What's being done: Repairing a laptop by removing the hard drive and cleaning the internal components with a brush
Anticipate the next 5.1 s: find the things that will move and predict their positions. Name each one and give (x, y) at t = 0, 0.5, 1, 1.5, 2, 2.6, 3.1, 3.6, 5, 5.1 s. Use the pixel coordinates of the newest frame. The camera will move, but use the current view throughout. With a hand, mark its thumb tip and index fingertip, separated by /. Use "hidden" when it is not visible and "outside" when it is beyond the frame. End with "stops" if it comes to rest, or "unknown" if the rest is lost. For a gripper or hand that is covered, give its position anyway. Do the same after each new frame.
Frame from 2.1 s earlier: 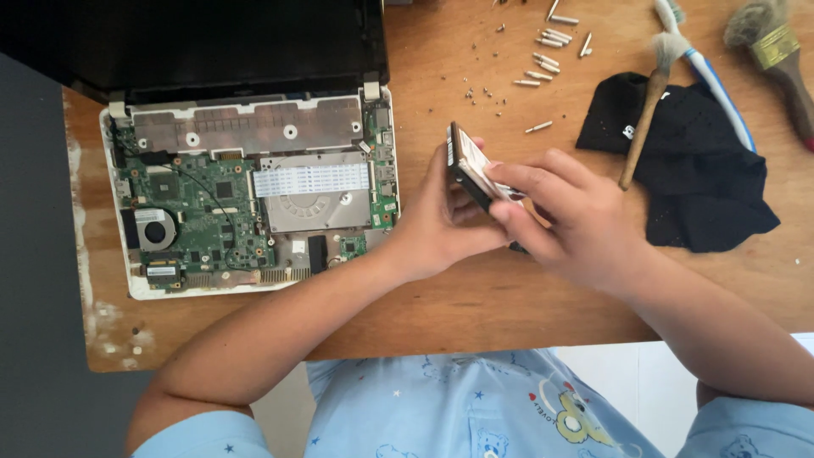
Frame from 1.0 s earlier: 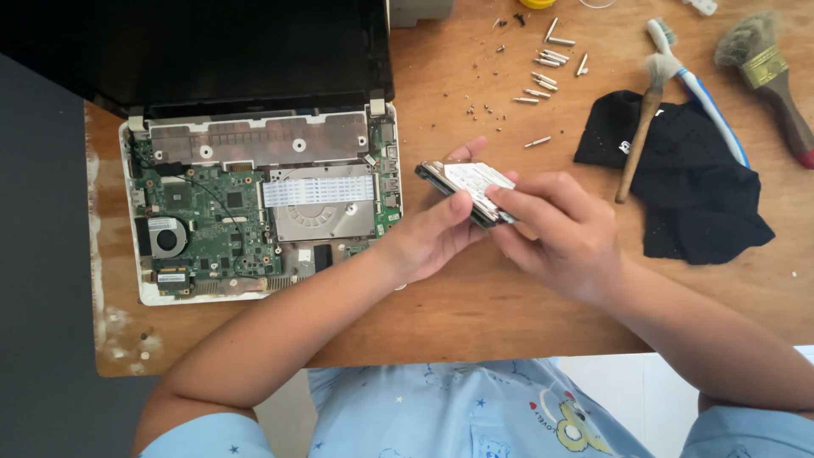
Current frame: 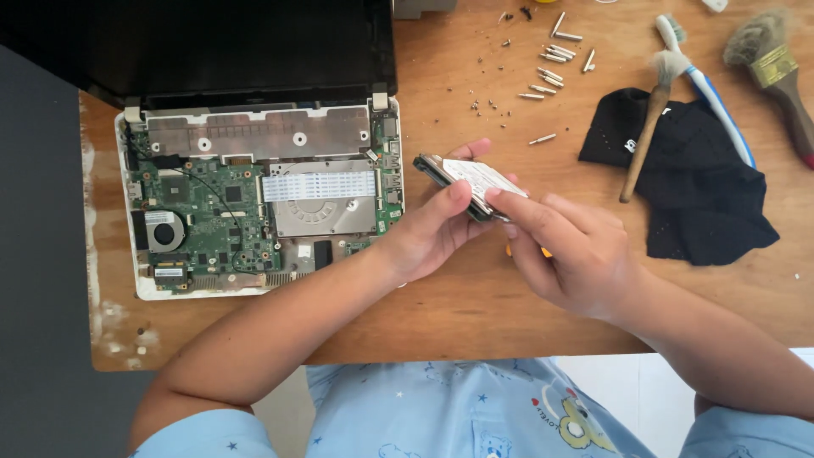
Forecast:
laptop hard drive with white label: (471, 186) (456, 176) (451, 176) (441, 164) (442, 165) (462, 169) (473, 177) (461, 170) stops
small flat metal blade tool: hidden hidden hidden hidden hidden (553, 215) (532, 232) (533, 222) (565, 222) (561, 225)
left hand: (462, 186)/(487, 149) (487, 244)/(434, 107) (504, 245)/(418, 108) (494, 207)/(410, 108) (489, 204)/(409, 108) (437, 174)/(465, 120) (485, 193)/(461, 141) (455, 175)/(465, 142) (446, 171)/(464, 151) (439, 165)/(481, 166)
right hand: (517, 219)/(495, 197) (526, 236)/(500, 212) (529, 234)/(495, 205) (508, 217)/(500, 177) (511, 215)/(493, 179) (508, 241)/(517, 176) (498, 219)/(508, 200) (528, 223)/(508, 186) (541, 229)/(520, 190) (541, 232)/(524, 198)

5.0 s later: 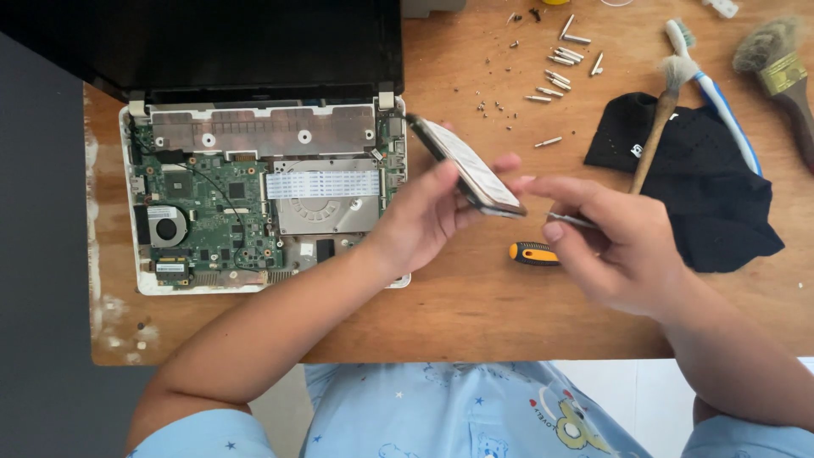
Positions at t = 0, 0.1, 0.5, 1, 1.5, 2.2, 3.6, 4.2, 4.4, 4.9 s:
laptop hard drive with white label: (466, 165) (469, 169) (469, 167) (483, 177) (469, 174) (468, 178) (469, 186) (474, 192) stops
small flat metal blade tool: (571, 220) (567, 223) (559, 215) (547, 234) (557, 220) (516, 214) (515, 223) (522, 235) stops
left hand: (453, 166)/(472, 147) (446, 160)/(488, 162) (431, 151)/(476, 128) (434, 168)/(475, 137) (433, 153)/(486, 138) (446, 162)/(492, 147) (477, 211)/(474, 132) (498, 235)/(464, 125) (504, 240)/(459, 121) (502, 244)/(452, 119)
right hand: (547, 226)/(527, 187) (546, 230)/(531, 195) (550, 217)/(528, 188) (535, 221)/(525, 208) (546, 223)/(524, 198) (526, 217)/(501, 198) (535, 218)/(507, 192) (539, 233)/(511, 203) (545, 233)/(517, 205) (537, 237)/(509, 210)

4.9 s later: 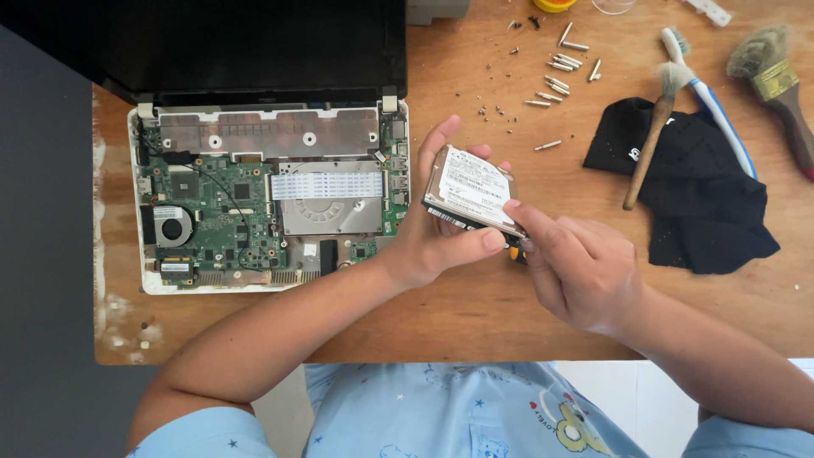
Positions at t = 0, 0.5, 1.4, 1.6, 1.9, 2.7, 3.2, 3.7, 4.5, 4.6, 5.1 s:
laptop hard drive with white label: (473, 193) (461, 181) (458, 177) (453, 164) (457, 165) (467, 187) (477, 200) (470, 206) (477, 184) (474, 177) (471, 176)
small flat metal blade tool: (524, 240) hidden hidden hidden hidden hidden hidden hidden (545, 226) (548, 216) (527, 221)
left hand: (500, 245)/(452, 123) (505, 237)/(415, 100) (512, 236)/(386, 99) (512, 225)/(375, 101) (512, 222)/(377, 99) (496, 266)/(410, 105) (496, 285)/(419, 115) (496, 286)/(391, 130) (513, 254)/(432, 109) (512, 238)/(429, 111) (392, 141)/(450, 108)
right hand: (535, 239)/(508, 212) (530, 231)/(510, 192) (519, 224)/(503, 185) (517, 223)/(500, 190) (511, 222)/(499, 210) (536, 247)/(521, 209) (551, 257)/(555, 253) (547, 255)/(539, 229) (550, 233)/(539, 202) (557, 228)/(548, 203) (551, 233)/(541, 214)

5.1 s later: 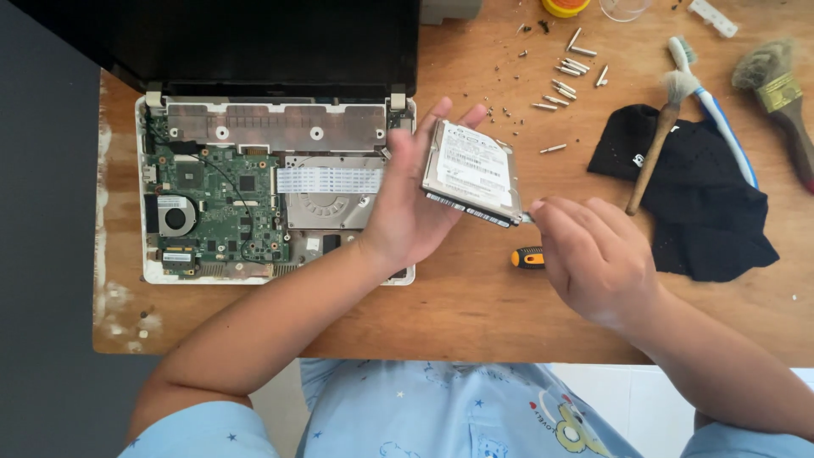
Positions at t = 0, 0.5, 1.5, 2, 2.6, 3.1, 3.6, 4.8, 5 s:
laptop hard drive with white label: (472, 172) (468, 177) (458, 174) (449, 165) (453, 166) (452, 167) (456, 170) stops
small flat metal blade tool: (527, 218) (522, 219) (527, 200) (518, 199) (515, 209) stops
left hand: (395, 134)/(453, 104) (411, 155)/(474, 128) (483, 210)/(433, 103) (442, 176)/(429, 110) (434, 174)/(439, 113) (459, 193)/(432, 114) (460, 194)/(435, 115) (462, 182)/(432, 119) (471, 191)/(432, 120)
right hand: (550, 229)/(540, 211) (542, 224)/(531, 204) (547, 219)/(536, 207) (538, 212)/(527, 188) (543, 222)/(528, 190) (536, 228)/(523, 199) (538, 223)/(532, 206) (532, 215)/(533, 207) (539, 220)/(534, 213)

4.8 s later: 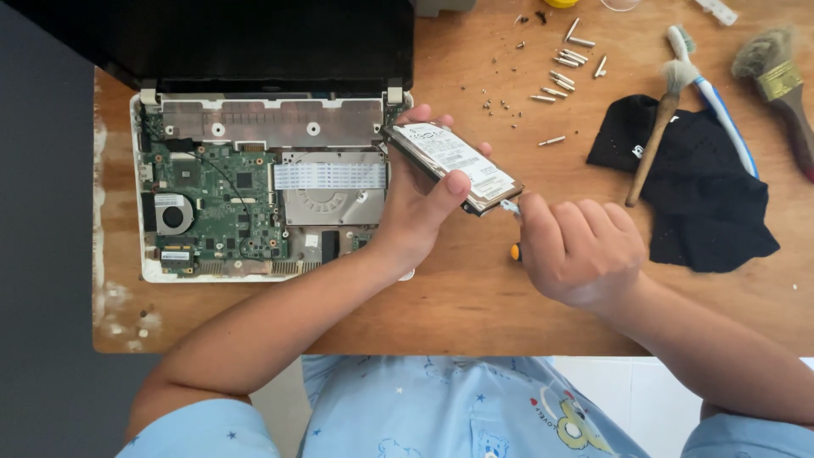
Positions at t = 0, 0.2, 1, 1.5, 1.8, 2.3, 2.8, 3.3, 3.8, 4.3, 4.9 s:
laptop hard drive with white label: (454, 167) (456, 168) (460, 172) (460, 171) (462, 175) (460, 174) (462, 173) (465, 181) (462, 176) (449, 177) (480, 192)
small flat metal blade tool: (511, 207) (513, 213) (510, 215) (513, 212) (511, 213) (518, 216) (530, 225) hidden hidden hidden (590, 229)
left hand: (460, 180)/(429, 116) (468, 188)/(429, 118) (459, 183)/(441, 126) (470, 190)/(436, 124) (474, 191)/(443, 130) (486, 202)/(439, 126) (495, 247)/(419, 105) (504, 241)/(426, 122) (505, 235)/(413, 128) (494, 236)/(397, 126) (516, 254)/(416, 116)
right hand: (531, 212)/(532, 204) (538, 218)/(533, 210) (525, 208)/(530, 204) (536, 209)/(540, 210) (533, 209)/(535, 206) (533, 217)/(528, 216) (533, 226)/(541, 217) (547, 226)/(548, 232) (551, 221)/(550, 215) (538, 217)/(563, 240) (564, 251)/(561, 202)

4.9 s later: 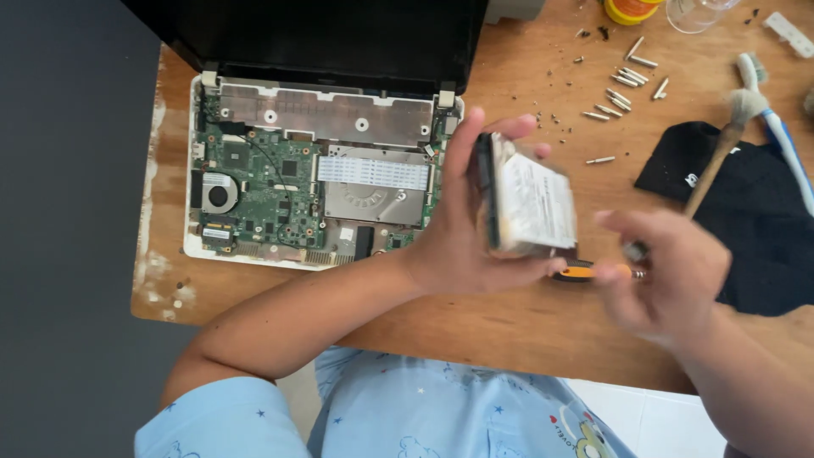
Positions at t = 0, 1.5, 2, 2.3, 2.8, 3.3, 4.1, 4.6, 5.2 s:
laptop hard drive with white label: (529, 201) (539, 199) (533, 195) (532, 199) (529, 197) (529, 193) (515, 184) (529, 198) (540, 214)
small flat metal blade tool: (635, 251) (591, 252) (574, 250) (580, 249) (580, 234) (581, 222) (571, 207) (577, 216) (580, 229)
left hand: (557, 268)/(475, 118) (517, 207)/(553, 149) (523, 221)/(536, 147) (528, 228)/(535, 151) (527, 238)/(525, 137) (509, 224)/(531, 139) (506, 203)/(517, 140) (530, 238)/(527, 142) (536, 288)/(524, 141)
right hand: (605, 270)/(606, 220) (580, 235)/(576, 203) (597, 256)/(589, 231) (591, 257)/(598, 230) (584, 241)/(590, 223) (602, 223)/(604, 229) (601, 208)/(601, 226) (582, 224)/(607, 243) (602, 226)/(608, 241)

